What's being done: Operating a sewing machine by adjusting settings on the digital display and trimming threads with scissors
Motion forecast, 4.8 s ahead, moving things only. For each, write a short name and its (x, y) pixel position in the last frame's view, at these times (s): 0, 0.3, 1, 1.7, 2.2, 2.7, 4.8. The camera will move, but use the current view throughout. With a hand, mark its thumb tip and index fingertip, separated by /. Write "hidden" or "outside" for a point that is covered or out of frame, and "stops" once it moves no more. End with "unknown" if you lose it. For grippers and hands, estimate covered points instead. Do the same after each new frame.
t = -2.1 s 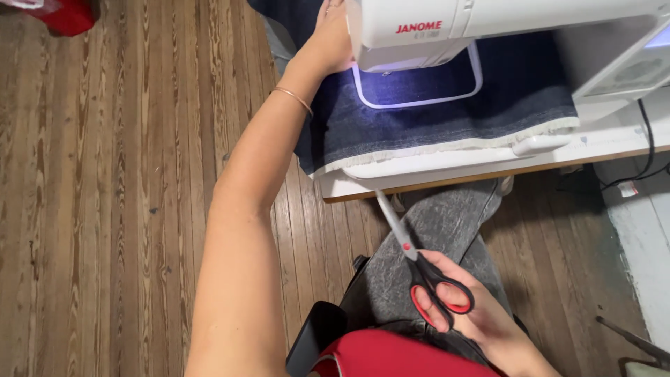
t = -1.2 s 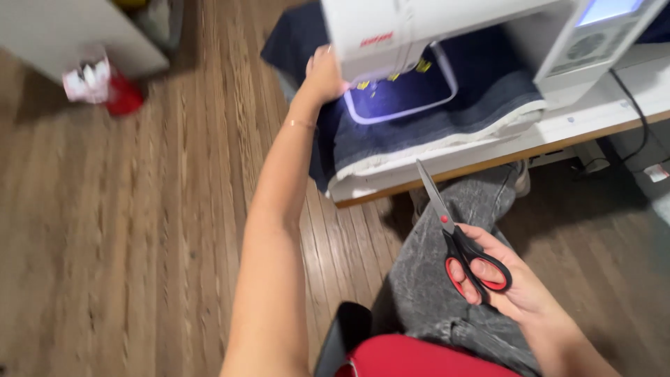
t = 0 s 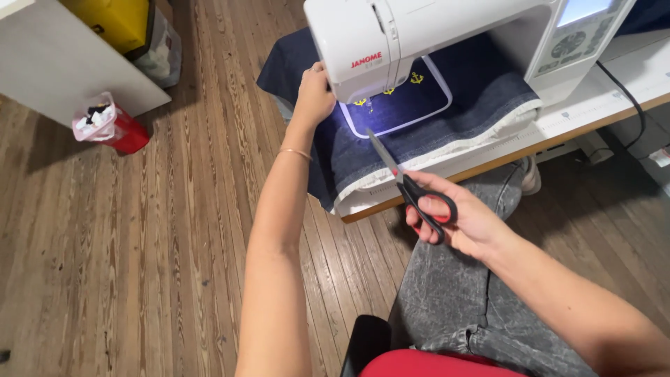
scissors with black and red handles: (404, 183) (417, 187) (432, 193) (406, 184) (380, 127) (371, 227) (659, 150)
left hand: (336, 86)/(342, 77) (354, 88)/(347, 62) (363, 111)/(347, 74) (315, 83)/(319, 82) (312, 98)/(321, 90) (299, 131)/(320, 104) (345, 124)/(343, 121)
right hand: (420, 200)/(405, 174) (435, 211)/(419, 184) (450, 220)/(434, 190) (424, 201)/(407, 179) (387, 133)/(383, 133) (387, 256)/(364, 225) outside/(665, 151)

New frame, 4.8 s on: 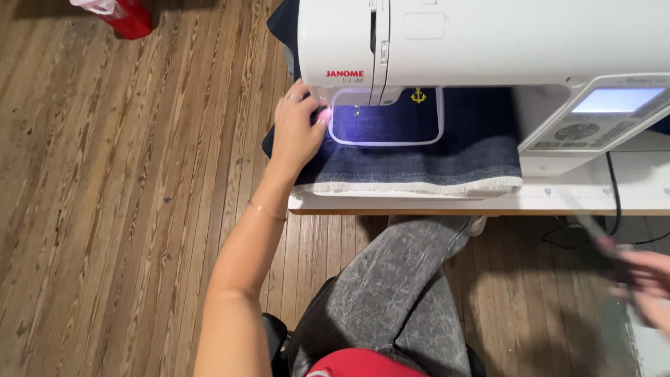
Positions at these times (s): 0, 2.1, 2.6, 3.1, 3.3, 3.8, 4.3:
scissors with black and red handles: (615, 254) (641, 158) (649, 156) stops
left hand: (328, 115)/(327, 111) (297, 131)/(289, 106) (276, 169)/(262, 143) (323, 202)/(310, 176) (344, 217)/(333, 192) (337, 225)/(331, 206) (336, 228)/(333, 207)
right hand: (631, 295)/(622, 255) (667, 175)/(655, 156) (624, 218)/(610, 206) (371, 210)/(364, 195) (383, 220)/(384, 200) (379, 219)/(377, 208) (382, 214)/(379, 212)

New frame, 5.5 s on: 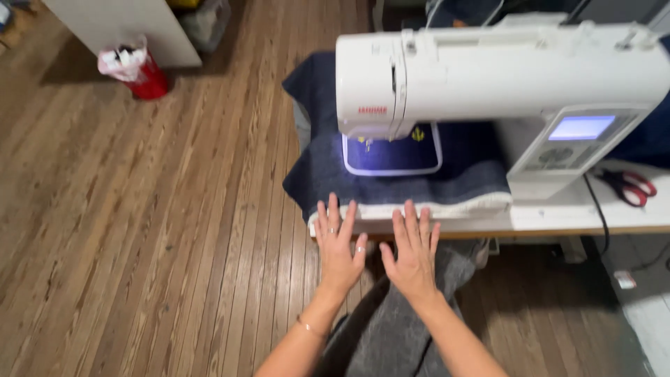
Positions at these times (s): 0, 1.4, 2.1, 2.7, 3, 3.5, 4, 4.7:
scissors with black and red handles: (620, 182) (620, 182) (620, 182) (620, 182) (620, 182) (620, 182) (601, 172) hidden
left hand: (364, 235)/(354, 202) (363, 238)/(356, 201) (371, 247)/(357, 208) (376, 252)/(359, 210) (377, 251)/(361, 207) (387, 239)/(376, 197) (393, 230)/(385, 193) (387, 237)/(377, 197)
right hand: (382, 244)/(394, 210) (377, 231)/(394, 208) (379, 235)/(387, 206) (386, 234)/(390, 202) (394, 233)/(388, 204) (591, 205)/(588, 194) (614, 186)/(604, 172) (466, 242)/(474, 221)

